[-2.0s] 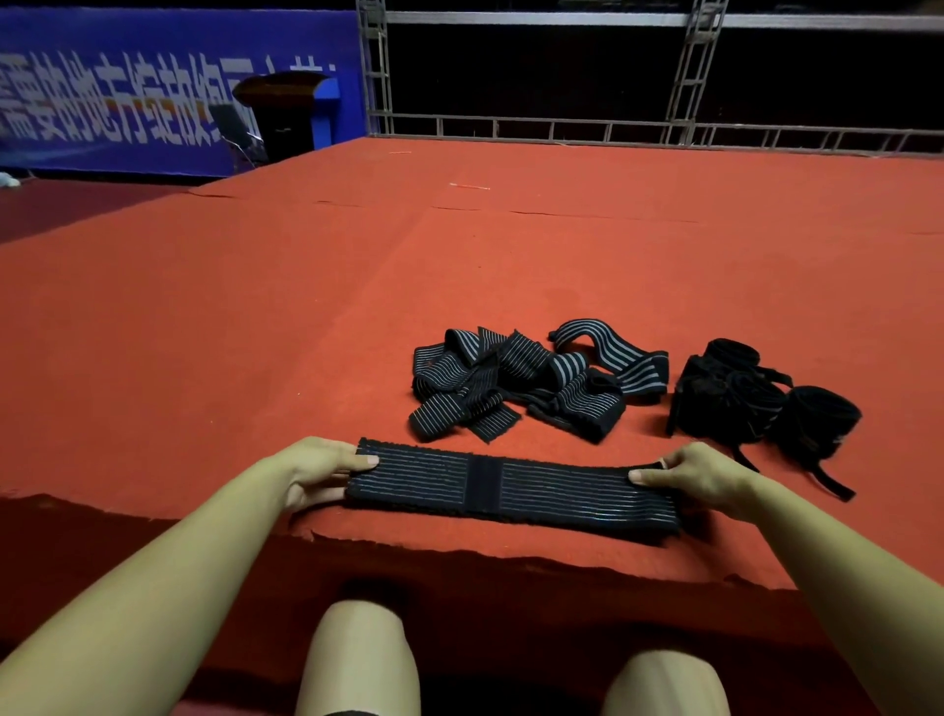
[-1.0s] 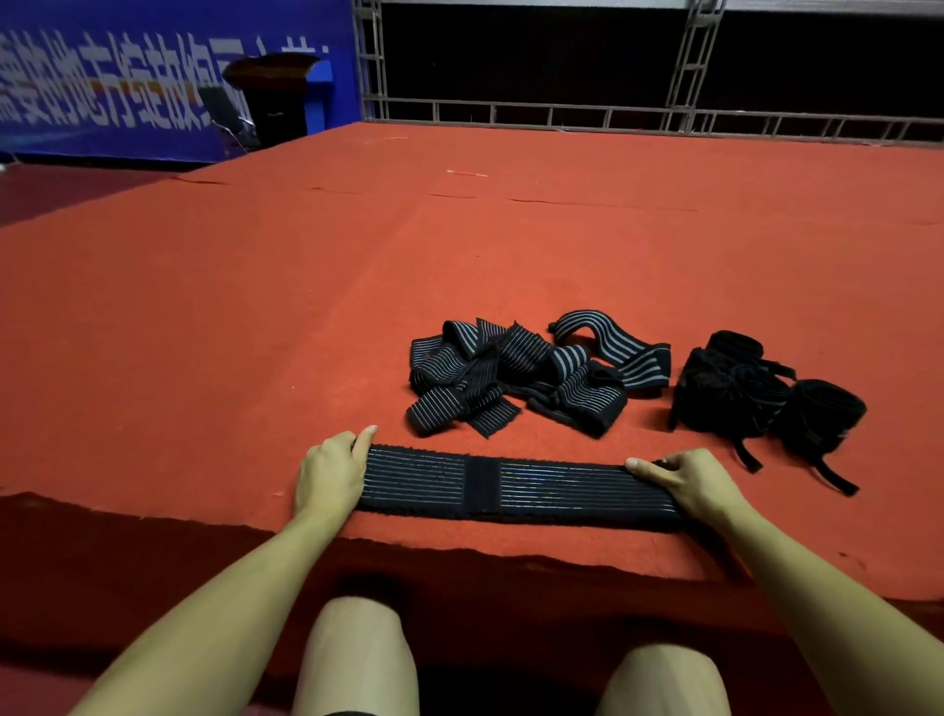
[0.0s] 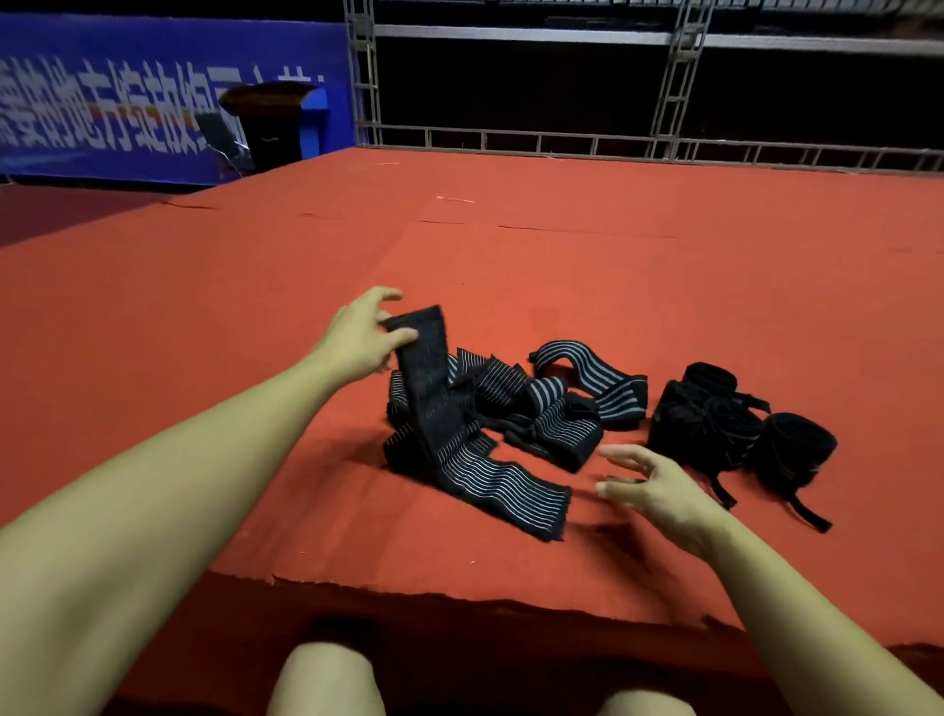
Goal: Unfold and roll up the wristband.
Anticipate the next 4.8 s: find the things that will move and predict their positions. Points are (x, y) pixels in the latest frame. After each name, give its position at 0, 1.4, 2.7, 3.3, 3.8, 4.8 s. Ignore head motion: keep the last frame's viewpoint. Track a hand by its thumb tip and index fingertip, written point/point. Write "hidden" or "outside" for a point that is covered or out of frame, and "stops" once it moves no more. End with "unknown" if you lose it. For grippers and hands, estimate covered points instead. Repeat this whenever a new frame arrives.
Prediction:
black striped wristband pair: (454, 450) (526, 464) (522, 465) stops
left hand: (411, 336)/(401, 302) (523, 350)/(514, 307) (509, 524)/(501, 532) (517, 540)/(512, 533) (506, 530)/(513, 522) (511, 519)/(511, 514)
right hand: (596, 492)/(594, 454) (512, 504)/(528, 489) (560, 483)/(553, 506) (523, 552)/(524, 540) (538, 530)/(535, 531) (536, 524)/(542, 521)

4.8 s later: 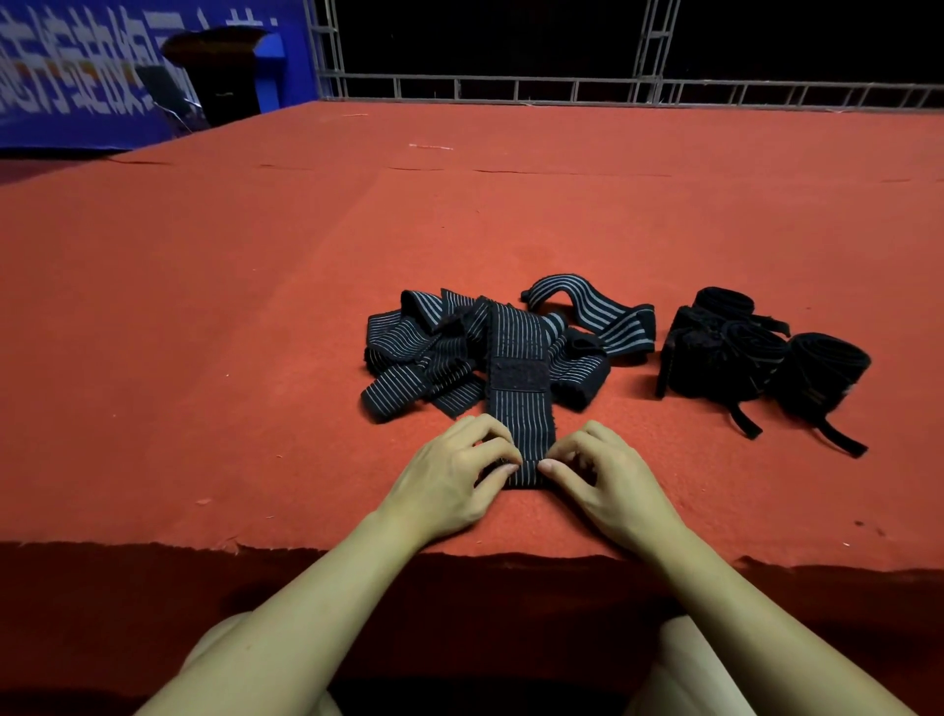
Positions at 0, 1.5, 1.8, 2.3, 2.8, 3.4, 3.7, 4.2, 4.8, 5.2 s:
black striped wristband pair: (521, 399) (521, 402) (520, 401) (519, 404) (518, 407) (515, 411) (514, 429) stops
left hand: (514, 464)/(514, 458) (522, 480)/(522, 452) (519, 464)/(522, 444) (520, 467)/(523, 447) (518, 464)/(519, 431) (511, 451)/(511, 433) (507, 452)/(502, 453) (508, 450)/(519, 440) (519, 463)/(518, 424) (522, 460)/(516, 430)
right hand: (543, 468)/(550, 464) (544, 460)/(543, 457) (536, 473)/(540, 449) (545, 459)/(536, 455) (545, 464)/(536, 441) (539, 467)/(541, 429) (537, 476)/(537, 451) (540, 456)/(533, 437) (533, 468)/(531, 420) (540, 457)/(534, 437)

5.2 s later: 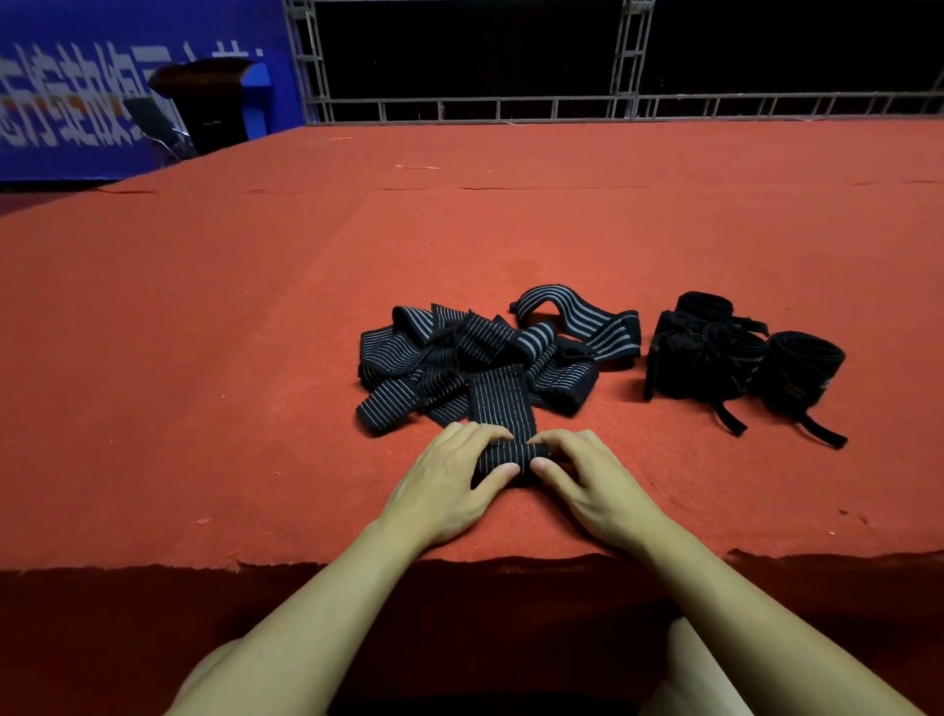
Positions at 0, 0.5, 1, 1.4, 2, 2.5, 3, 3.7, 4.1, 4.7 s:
black striped wristband pair: (506, 440) (505, 440) (506, 441) (510, 454) (509, 466) (510, 454) (511, 455) (512, 460) (512, 457) (602, 412)
left hand: (515, 466)/(509, 437) (512, 465)/(509, 440) (506, 462)/(508, 423) (511, 467)/(512, 438) (520, 486)/(517, 445) (511, 460)/(509, 422) (508, 463)/(507, 438) (505, 447)/(507, 422) (522, 479)/(516, 434) (487, 422)/(481, 418)
right hand: (533, 463)/(527, 444) (536, 461)/(529, 430) (524, 472)/(522, 414) (526, 483)/(524, 441) (531, 464)/(521, 448) (531, 478)/(523, 441) (532, 469)/(521, 436) (529, 478)/(523, 438) (529, 469)/(526, 445) (610, 419)/(628, 391)

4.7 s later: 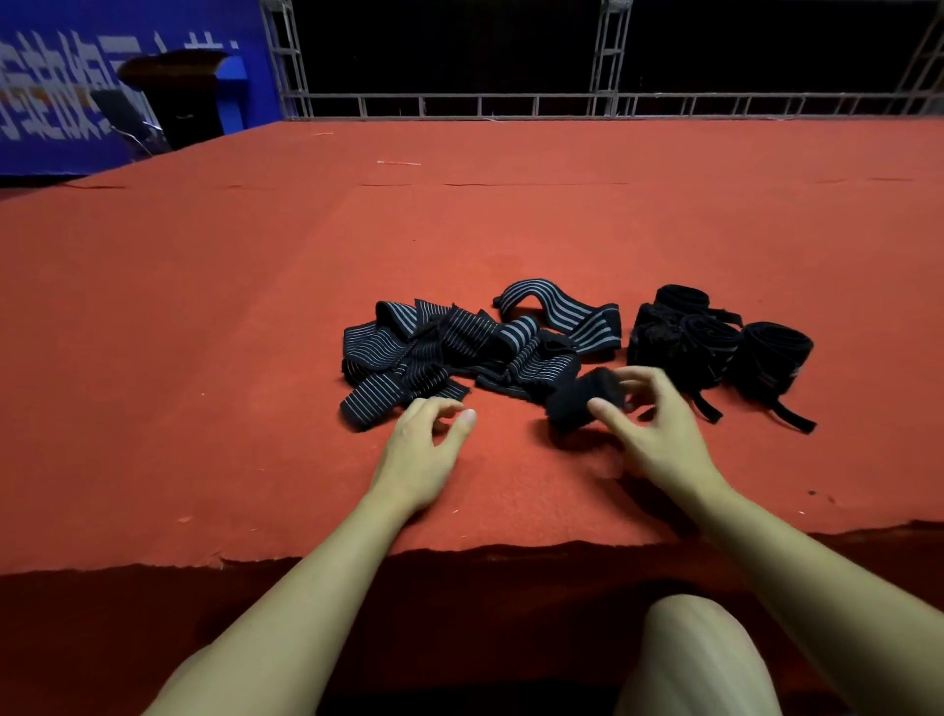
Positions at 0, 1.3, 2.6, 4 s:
black striped wristband pair: (584, 402) (680, 381) stops
black striped wristband: (383, 393) (383, 390) (387, 400) (416, 408)
left hand: (473, 414)/(466, 411) (380, 401)/(335, 400) (364, 366)/(369, 393) (264, 386)/(272, 399)
right hand: (592, 408)/(609, 381) (451, 408)/(469, 393) (442, 411)/(450, 387) (540, 374)/(522, 386)

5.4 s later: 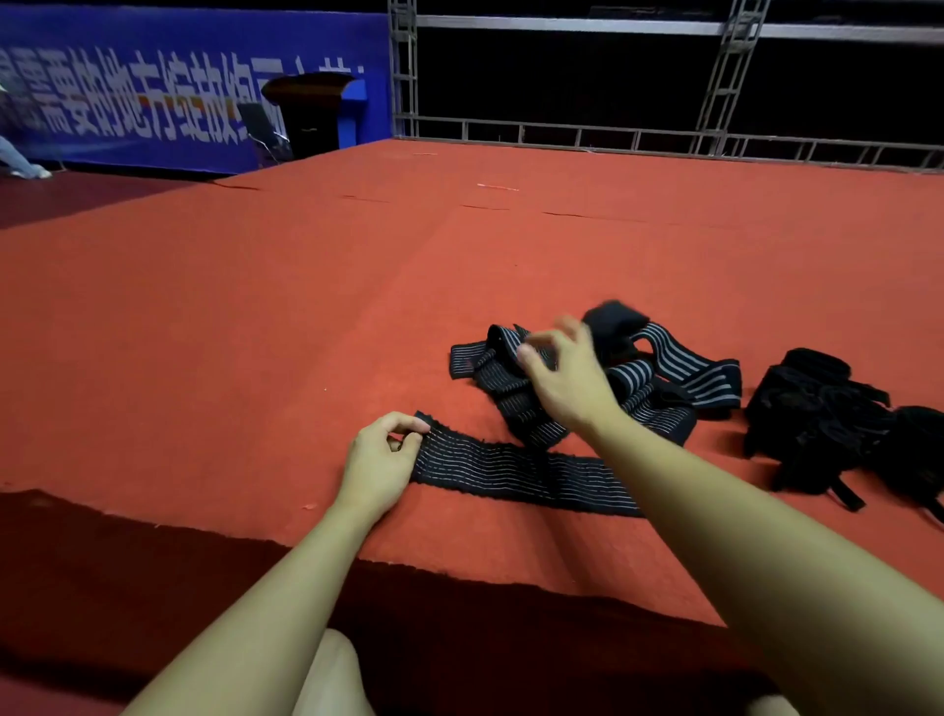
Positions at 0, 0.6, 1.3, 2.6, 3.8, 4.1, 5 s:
black striped wristband: (531, 475) (512, 475) (549, 491) stops
black striped wristband with velcro patch: (519, 406) (519, 406) (519, 406) (506, 430) (497, 435) (492, 422) (503, 433)
black wristband with thin stripes: (597, 328) (624, 348) stops
left hand: (414, 437)/(428, 432) (380, 450)/(396, 445) (404, 457)/(422, 445) (457, 385)/(478, 416) (478, 365)/(483, 372) (458, 368)/(483, 371) (477, 357)/(477, 377)
right hand: (520, 352)/(526, 344) (613, 474)/(642, 467) (668, 476)/(678, 480) (535, 436)/(534, 436) (537, 353)/(517, 370) (531, 352)/(511, 368) (514, 400)/(516, 390)

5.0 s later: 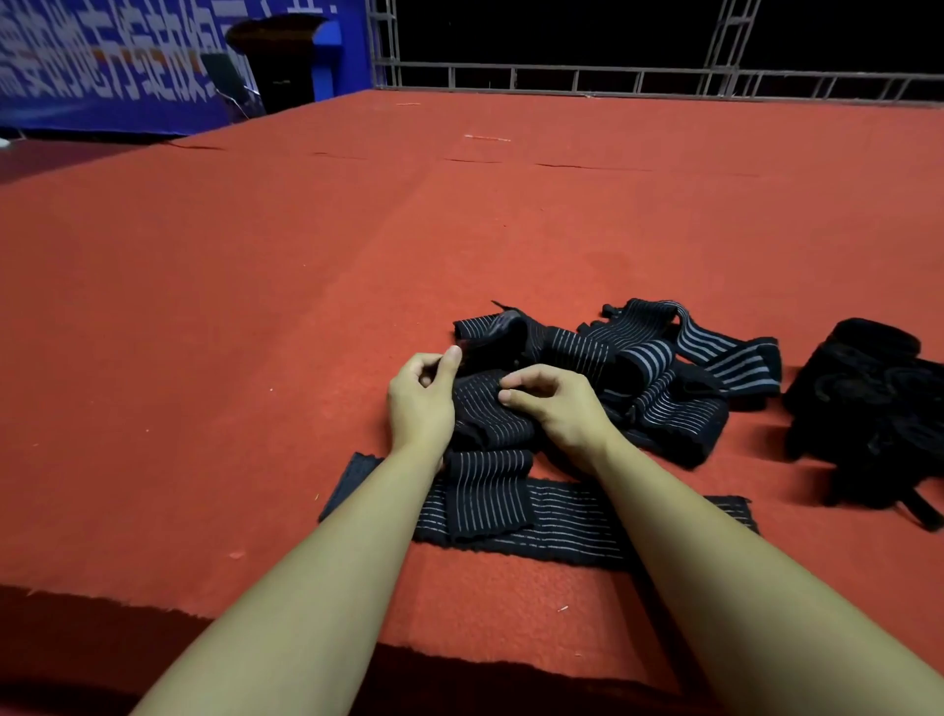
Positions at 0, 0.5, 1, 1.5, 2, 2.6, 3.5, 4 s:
black striped wristband with velcro patch: (490, 431) (501, 425) (488, 425) (550, 432) (567, 449) (532, 502) (527, 508) (540, 514)
left hand: (452, 344)/(454, 368) (438, 343)/(403, 324) (475, 304)/(500, 367) (552, 328)/(556, 339) (393, 353)/(397, 365) (351, 449)/(351, 478) (340, 466)/(344, 461) (368, 434)/(342, 467)
right hand: (500, 396)/(503, 383) (531, 382)/(523, 364) (525, 348)/(501, 353) (539, 384)/(530, 366) (669, 469)/(725, 481) (676, 494)/(703, 509) (698, 474)/(706, 489) (710, 506)/(724, 519)

